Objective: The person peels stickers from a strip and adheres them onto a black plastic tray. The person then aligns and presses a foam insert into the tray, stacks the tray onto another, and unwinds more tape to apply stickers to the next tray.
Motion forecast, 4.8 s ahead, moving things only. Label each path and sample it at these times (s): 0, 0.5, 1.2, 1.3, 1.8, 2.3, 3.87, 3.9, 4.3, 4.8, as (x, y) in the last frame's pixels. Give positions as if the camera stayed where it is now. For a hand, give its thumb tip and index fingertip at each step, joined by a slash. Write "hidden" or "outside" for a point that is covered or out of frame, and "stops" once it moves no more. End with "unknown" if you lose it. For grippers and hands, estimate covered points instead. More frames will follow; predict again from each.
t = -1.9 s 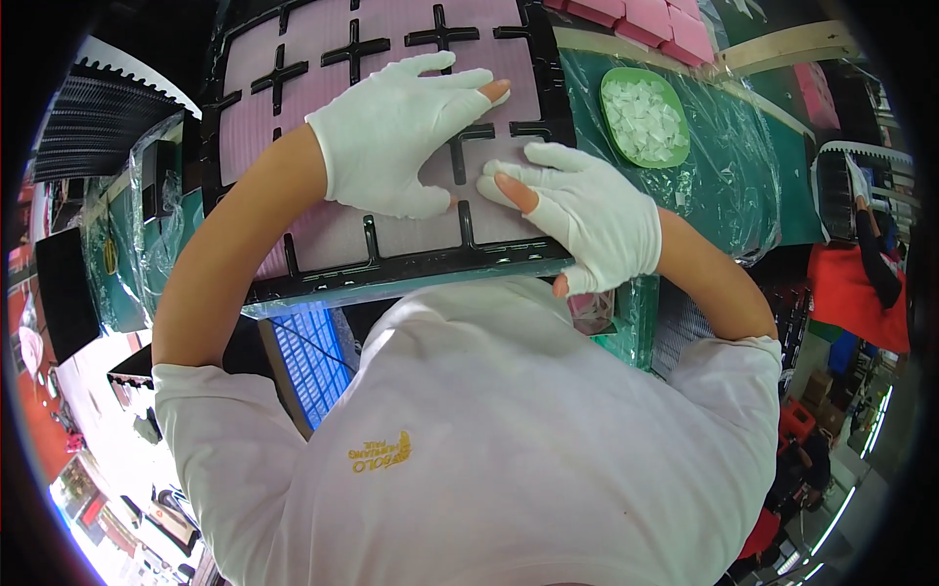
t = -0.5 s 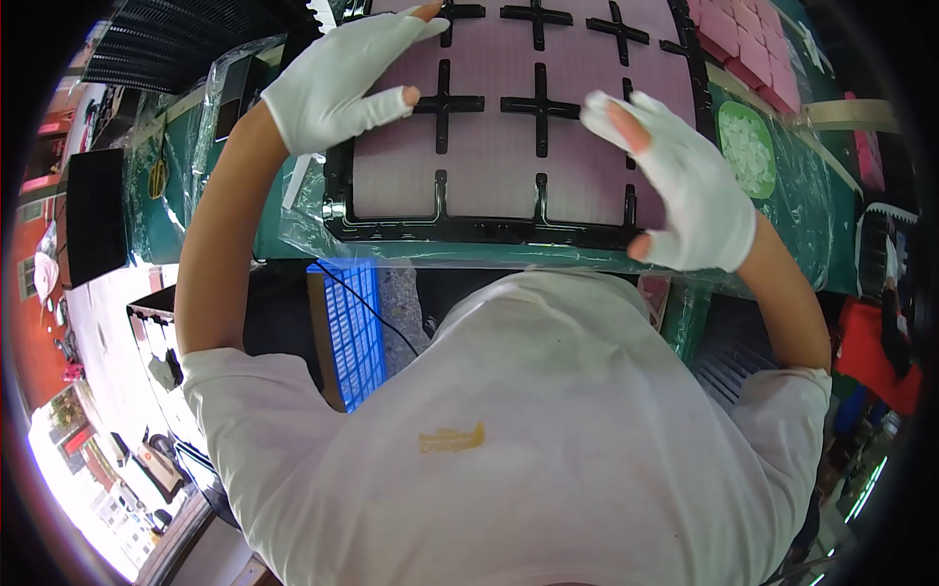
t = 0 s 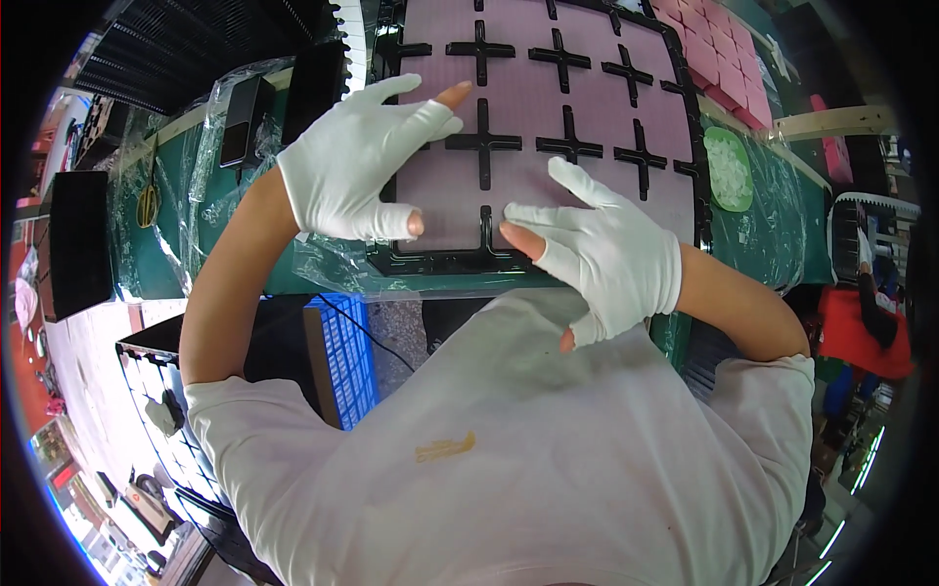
left hand: (423, 250)/(460, 82) (383, 229)/(418, 69) (419, 353)/(473, 194) (407, 373)/(470, 213) (435, 397)/(478, 230) (519, 337)/(469, 211) (503, 150)/(469, 61) (503, 147)/(469, 56) (508, 64)/(472, 4) (510, 286)/(500, 178)
right hand: (562, 361)/(507, 219) (500, 348)/(415, 210) (586, 329)/(531, 196) (594, 354)/(533, 226) (630, 375)/(560, 262) (636, 326)/(675, 213) (598, 159)/(618, 75) (600, 151)/(622, 69) (592, 70)/(617, 20) (608, 269)/(647, 171)

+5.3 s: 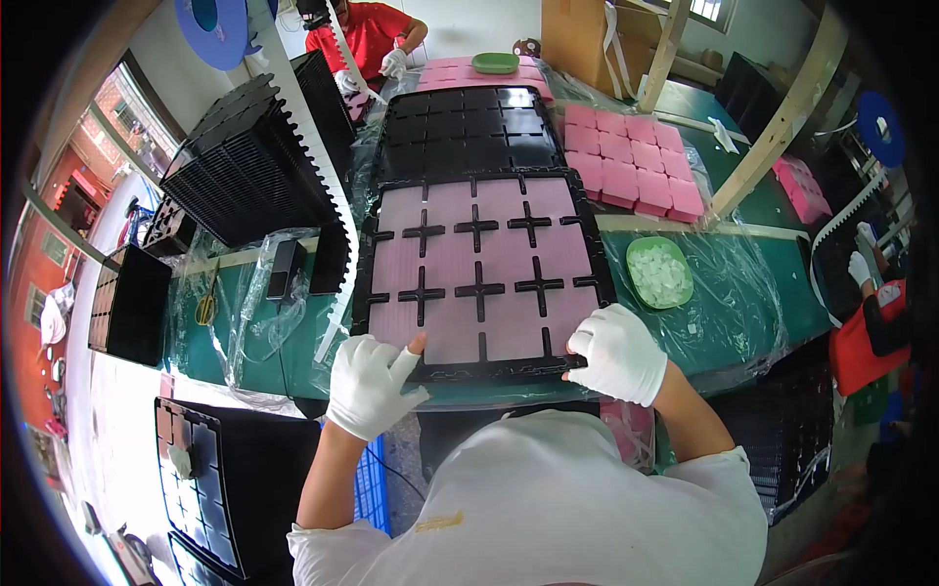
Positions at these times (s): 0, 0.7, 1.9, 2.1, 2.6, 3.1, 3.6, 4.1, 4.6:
black plastic tray: (478, 264) (480, 218) (494, 89) (466, 107) (465, 134) (459, 132) (468, 132) stops
pink foam insert: (478, 261) (479, 204) hidden hidden hidden hidden hidden hidden hidden
left hand: (414, 391)/(425, 331) (329, 194)/(323, 171) (359, 80)/(367, 71) (336, 102)/(347, 92) (350, 123)/(360, 123) (387, 146)/(368, 137) (446, 213)/(429, 175) (468, 313)/(456, 260) (406, 321)/(379, 266)
right hand: (575, 376)/(579, 352) (633, 272)/(642, 232) (623, 93)/(590, 90) (574, 98)/(557, 100) (548, 115)/(557, 120) (525, 130)/(547, 124) (493, 217)/(504, 173) (501, 346)/(486, 279) (591, 263)/(597, 210)

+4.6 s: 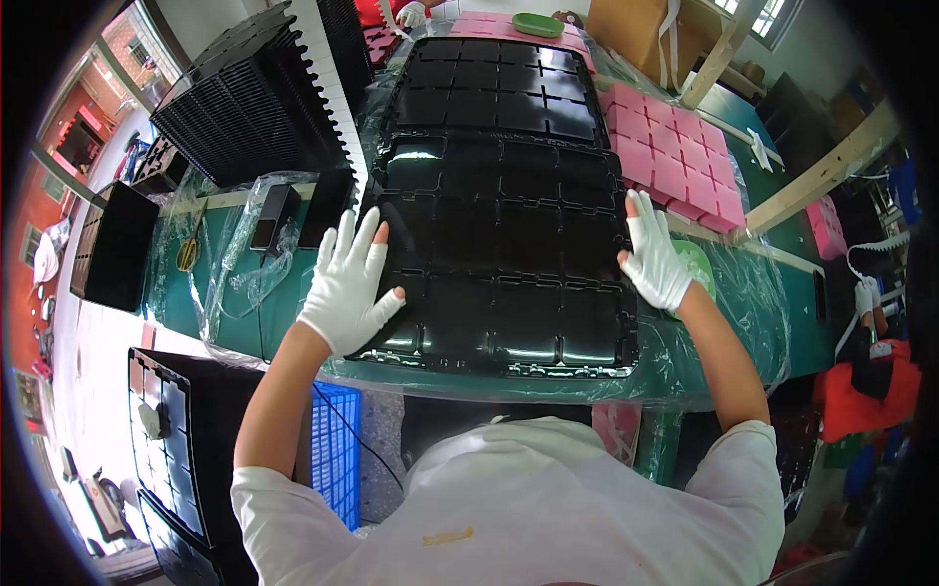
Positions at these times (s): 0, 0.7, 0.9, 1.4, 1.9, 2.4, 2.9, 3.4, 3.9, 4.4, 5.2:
white notched sticker strip: (340, 117) (340, 117) (340, 117) (340, 117) (340, 117) (351, 162) (292, 287) (431, 283) (456, 269) (426, 292) (426, 283)
small white sticker: hidden hidden hidden hidden hidden hidden hidden hidden hidden (562, 353) (600, 327)
left hand: (402, 291)/(378, 224) (469, 135)/(456, 102) (464, 125)/(449, 96) (464, 220)/(474, 177) (327, 269)/(299, 231) (339, 270)/(326, 260) (376, 360)/(343, 345) (486, 368)/(501, 337) (542, 360)/(528, 320) (523, 324)/(516, 317) (533, 326)/(527, 322)
right hand: (616, 253)/(632, 196) (543, 153)/(558, 111) (522, 147)/(535, 107) (456, 242)/(460, 181) (604, 344)/(619, 270) (615, 330)/(635, 271) (502, 393)/(491, 397) (506, 370)/(514, 342) (548, 355)/(544, 348) (565, 355)/(579, 337) (597, 328)/(613, 298)

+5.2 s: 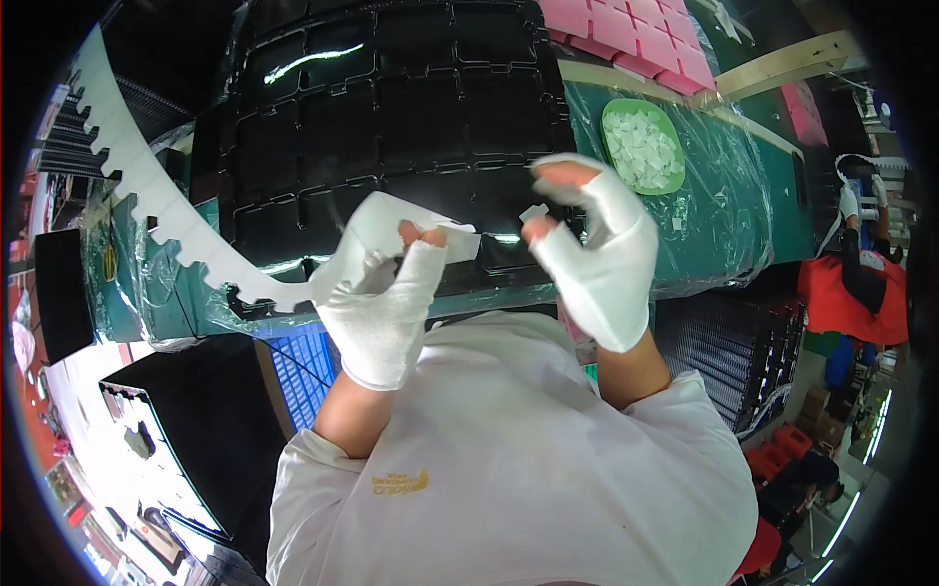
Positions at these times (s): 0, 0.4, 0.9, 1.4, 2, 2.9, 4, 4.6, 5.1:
white notched sticker strip: (205, 249) (154, 244) (88, 449) (160, 302) (148, 259) (155, 242) (175, 82) (249, 24) (263, 19)
small white sticker: hidden hidden (299, 248) hidden hidden hidden (276, 269) stops
small white sticker: hidden hidden hidden hidden (225, 260) (273, 93) stops
small white sticker: hidden hidden hidden hidden hidden (245, 287) (490, 42) stops
left hand: (430, 232)/(421, 229) (426, 238)/(429, 234) (276, 453)/(290, 416) (246, 317)/(248, 329) (228, 281)/(240, 280) (244, 283)/(264, 290) (394, 289)/(389, 289) (94, 92)/(132, 48) unknown
right hand: (525, 220)/(542, 178) (475, 257)/(484, 241) (294, 247)/(306, 240) (268, 283)/(265, 263) (254, 248)/(235, 238) (274, 279)/(260, 257) (359, 287)/(339, 170) (415, 295)/(429, 194) (474, 276)/(486, 207)

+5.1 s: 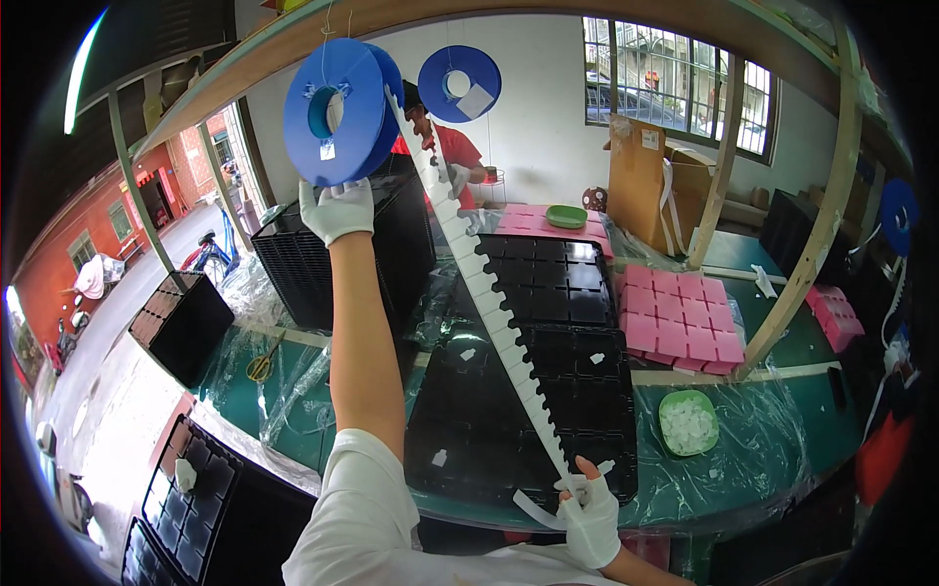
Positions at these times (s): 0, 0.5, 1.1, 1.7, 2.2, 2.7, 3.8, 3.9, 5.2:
white notched sticker strip: (491, 315) (482, 315) (470, 319) (442, 325) (441, 339) (451, 356) (478, 388) (480, 389) (420, 399)
blue sticker reel: (337, 111) (351, 96) (350, 80) (362, 80) (363, 101) (364, 78) (378, 128) (382, 136) (333, 123)
left hand: (299, 178)/(320, 161) (293, 144)/(305, 118) (384, 76)/(348, 58) (421, 128)/(372, 91) (408, 151)/(348, 101) (385, 115)/(352, 69) (375, 154)/(366, 133) (377, 161)/(368, 139) (402, 308)/(409, 313)
right hand: (563, 497)/(579, 456) (533, 513)/(519, 494) (541, 512)/(529, 489) (517, 527)/(496, 514) (513, 524)/(487, 522) (498, 564)/(481, 560) (534, 554)/(512, 551) (539, 552)/(515, 552) (376, 255)/(367, 209)

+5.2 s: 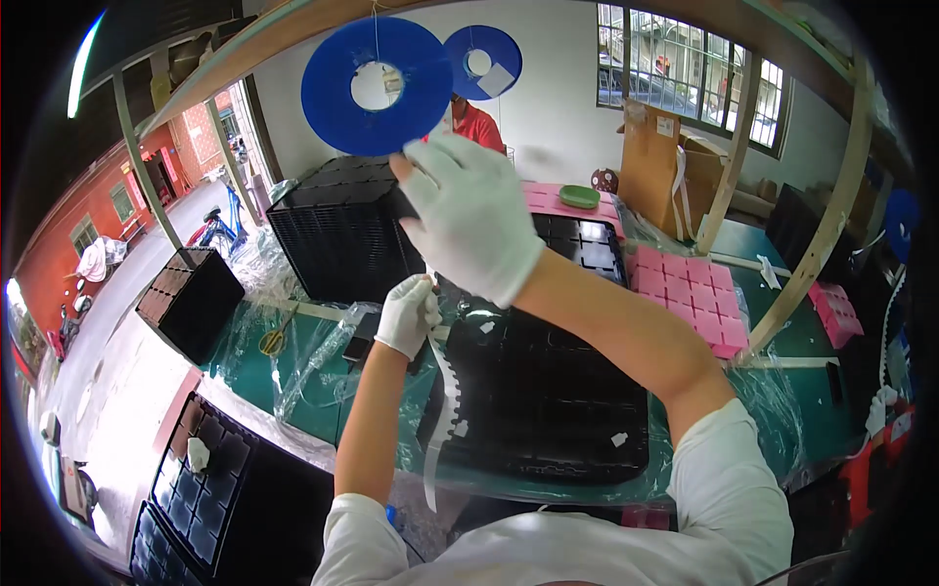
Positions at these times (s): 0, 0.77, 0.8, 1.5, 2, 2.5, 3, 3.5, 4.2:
white notched sticker strip: (443, 366) (459, 269) (460, 272) (451, 294) (444, 278) (414, 280) (421, 292) (415, 291) (354, 293)
blue sticker reel: (377, 85) (395, 75) (400, 76) (404, 79) (396, 63) (394, 59) (403, 58) (426, 40) (384, 55)
left hand: (428, 275)/(434, 280) (459, 277)/(468, 279) (460, 278)/(469, 280) (466, 365)/(472, 361) (445, 373)/(449, 371) (417, 398)/(418, 395) (445, 407)/(445, 407) (447, 413)/(447, 410) (421, 400)/(422, 401)
right hand: (415, 218)/(409, 171) (424, 136)/(414, 92) (430, 135)/(419, 89) (436, 143)/(417, 90) (406, 91)/(404, 71) (386, 34)/(389, 43) outside/(381, 26) outside outside/(375, 7)

